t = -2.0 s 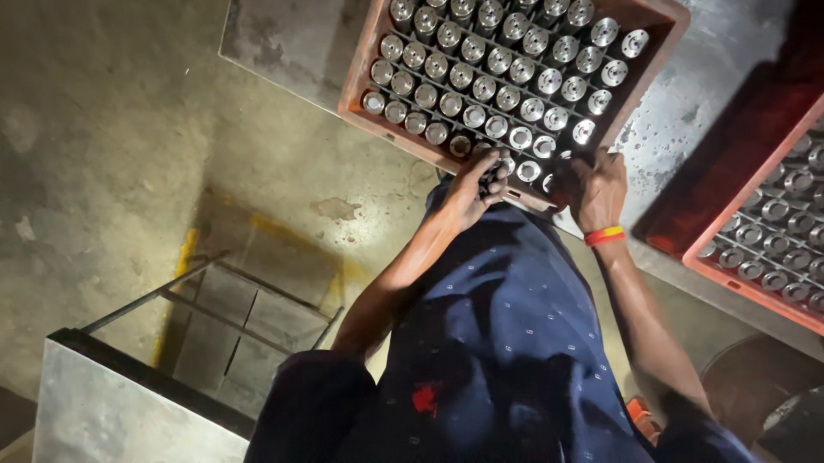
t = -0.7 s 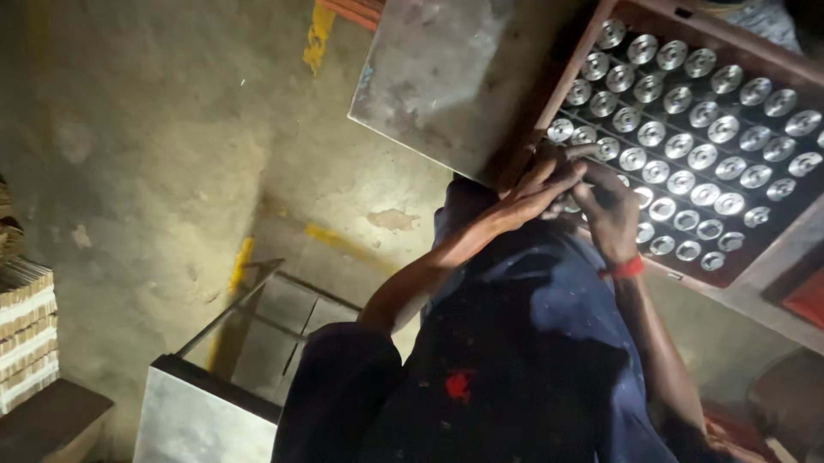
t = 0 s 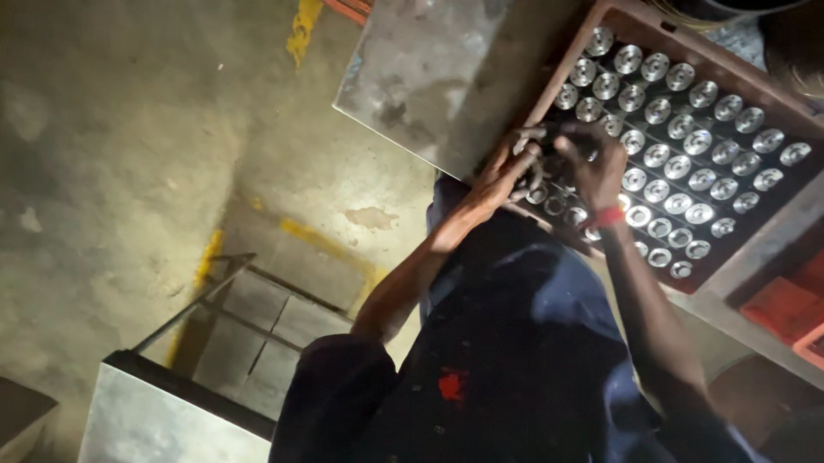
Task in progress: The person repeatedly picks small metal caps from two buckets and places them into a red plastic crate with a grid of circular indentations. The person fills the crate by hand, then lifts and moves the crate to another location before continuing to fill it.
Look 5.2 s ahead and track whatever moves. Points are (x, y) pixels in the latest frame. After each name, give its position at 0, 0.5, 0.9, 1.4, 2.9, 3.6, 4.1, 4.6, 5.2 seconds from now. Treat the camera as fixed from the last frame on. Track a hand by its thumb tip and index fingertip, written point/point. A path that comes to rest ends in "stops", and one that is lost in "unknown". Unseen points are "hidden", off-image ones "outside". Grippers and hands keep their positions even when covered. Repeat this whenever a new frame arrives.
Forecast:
first handful of small dark metal caps: (528, 172) (512, 181) (517, 178) (516, 187) (514, 184) (542, 201) (542, 201) (560, 209) (571, 210)
left hand: (530, 149)/(539, 133) (510, 147)/(524, 154) (527, 162)/(537, 143) (523, 156)/(539, 168) (516, 163)/(525, 160) (556, 180)/(564, 181) (551, 180)/(558, 180) (571, 192)/(572, 196) (595, 199)/(607, 175)
right hand: (559, 141)/(564, 131) (567, 143)/(575, 135) (560, 140)/(565, 130) (585, 161)/(592, 161) (571, 143)/(580, 133) (581, 195)/(584, 186) (609, 165)/(620, 157) (621, 199)/(630, 189) (643, 186)/(644, 180)

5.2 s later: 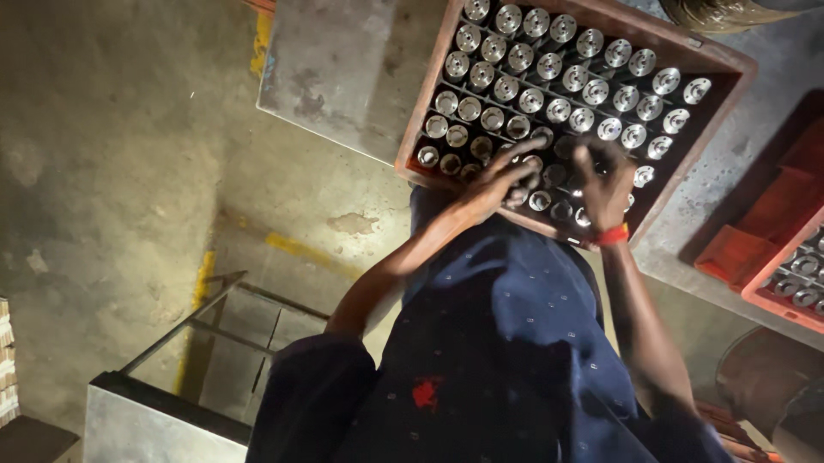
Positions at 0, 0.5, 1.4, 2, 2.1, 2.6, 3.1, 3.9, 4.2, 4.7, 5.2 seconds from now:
first handful of small dark metal caps: (512, 184) (503, 182) (524, 208) (538, 178) (540, 174) (540, 198) (545, 179) hidden hidden hidden hidden
left hand: (531, 170)/(543, 144) (486, 139)/(538, 140) (518, 161)/(557, 177) (519, 133)/(576, 144) (519, 129)/(578, 139) (531, 147)/(576, 171) (528, 127)/(592, 141) (430, 131)/(481, 123) (368, 121)/(421, 107) (367, 117)/(411, 103) (333, 131)/(371, 112)
right hand: (578, 150)/(581, 144) (595, 157)/(607, 155) (548, 199)/(561, 187) (630, 142)/(639, 135) (637, 144)/(638, 140) (601, 188)/(606, 178) (715, 175)/(740, 154) (508, 109)/(511, 101) (476, 67)/(478, 55) outside outside

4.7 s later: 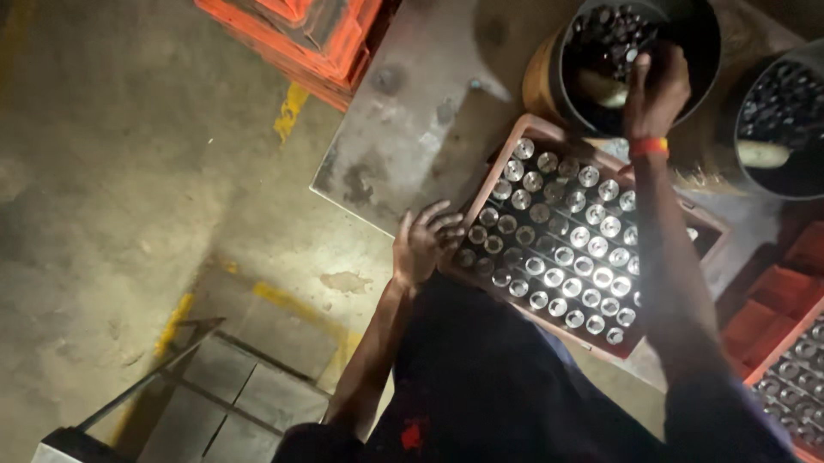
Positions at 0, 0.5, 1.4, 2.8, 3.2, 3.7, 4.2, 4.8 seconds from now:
second handful of small dark metal caps: hidden (616, 31) (686, 34) (509, 249) (444, 209) (465, 205) (489, 220) (455, 220)
left hand: (409, 213)/(447, 205) (379, 223)/(415, 211) (400, 251)/(438, 239) (508, 210)/(530, 217) (428, 188)/(453, 173) (448, 186)/(475, 173) (474, 192)/(497, 187) (440, 194)/(468, 186)
right hand: (641, 41)/(655, 38) (587, 26)/outside outside (522, 228)/(524, 223) (513, 164)/(519, 160) (506, 210)/(513, 198) (525, 218)/(530, 212) (525, 132)/(532, 121)

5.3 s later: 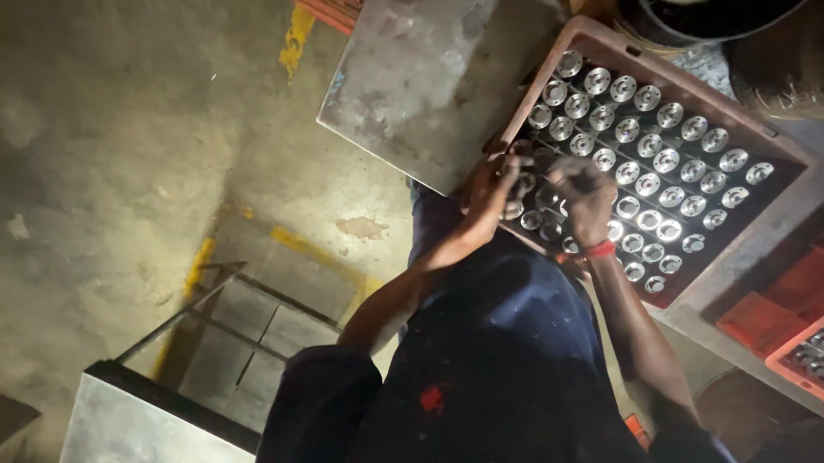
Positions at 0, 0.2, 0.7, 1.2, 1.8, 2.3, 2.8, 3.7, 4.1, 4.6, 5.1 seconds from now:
second handful of small dark metal caps: (518, 180) (496, 177) (521, 184) (518, 185) (538, 206) (547, 208) (525, 199) (534, 202) (560, 211) (552, 204) (583, 208)
left hand: (516, 159)/(529, 160) (484, 150)/(504, 159) (523, 164)/(519, 160) (518, 162)/(536, 171) (548, 185)/(555, 188) (554, 189)/(572, 183) (535, 172)/(547, 170) (551, 174)/(562, 180) (579, 191)/(582, 170) (563, 179)/(576, 187) (602, 203)/(602, 194)
right hand: (552, 173)/(563, 158) (571, 133)/(576, 124) (539, 180)/(546, 167) (588, 149)/(594, 145) (556, 197)/(556, 192) (582, 193)/(589, 188) (603, 152)/(608, 146) (628, 157)/(633, 156) (571, 213)/(570, 204) (647, 181)/(653, 173) (607, 212)/(618, 197)

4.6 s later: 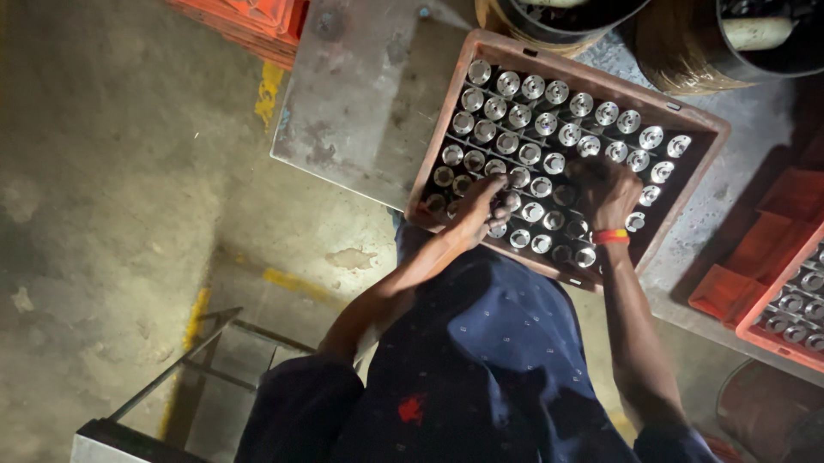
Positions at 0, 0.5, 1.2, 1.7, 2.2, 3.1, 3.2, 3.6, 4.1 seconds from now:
second handful of small dark metal caps: (498, 203) (528, 204) (532, 209) (519, 211) (539, 225) (518, 210) (525, 211) (481, 198) (450, 184)
left hand: (504, 178)/(518, 184) (543, 196)/(543, 187) (547, 205)/(553, 189) (525, 185)/(535, 198) (562, 209)/(563, 208) (530, 185)/(549, 184) (531, 188)/(545, 181) (489, 178)/(493, 173) (445, 155)/(458, 165)
right hand: (585, 170)/(590, 162) (551, 203)/(559, 189) (577, 197)/(575, 189) (629, 182)/(633, 178) (556, 226)/(556, 210) (653, 187)/(659, 188) (574, 206)/(574, 196) (491, 192)/(497, 189) (501, 103)/(508, 97)

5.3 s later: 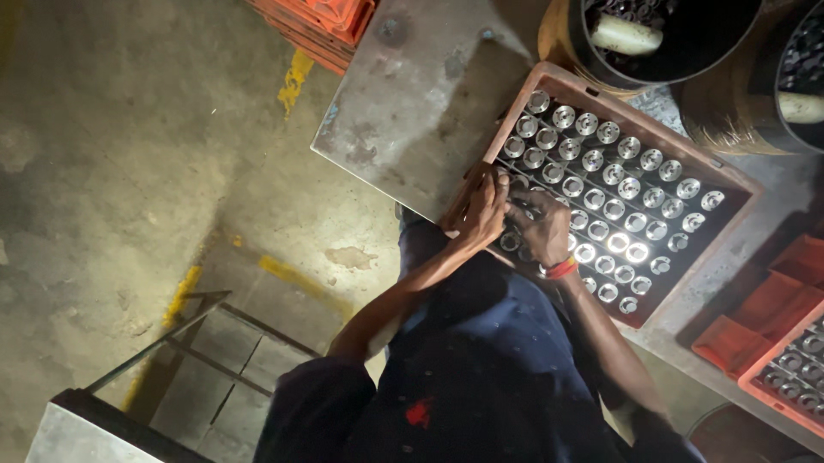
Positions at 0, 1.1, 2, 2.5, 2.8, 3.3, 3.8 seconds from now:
second handful of small dark metal caps: (500, 206) (517, 213) (522, 214) (519, 215) (537, 221) (533, 221) (536, 234)
left hand: (512, 193)/(509, 167) (534, 196)/(540, 193) (535, 201)/(534, 191) (534, 193)/(538, 198) (553, 209)/(556, 196) (546, 202)/(560, 200) (551, 225)/(554, 213)
right hand: (505, 205)/(516, 191) (536, 211)/(533, 200) (549, 213)/(550, 204) (613, 157)/(619, 156) (555, 220)/(554, 203) (628, 190)/(638, 179) (592, 222)/(601, 214)

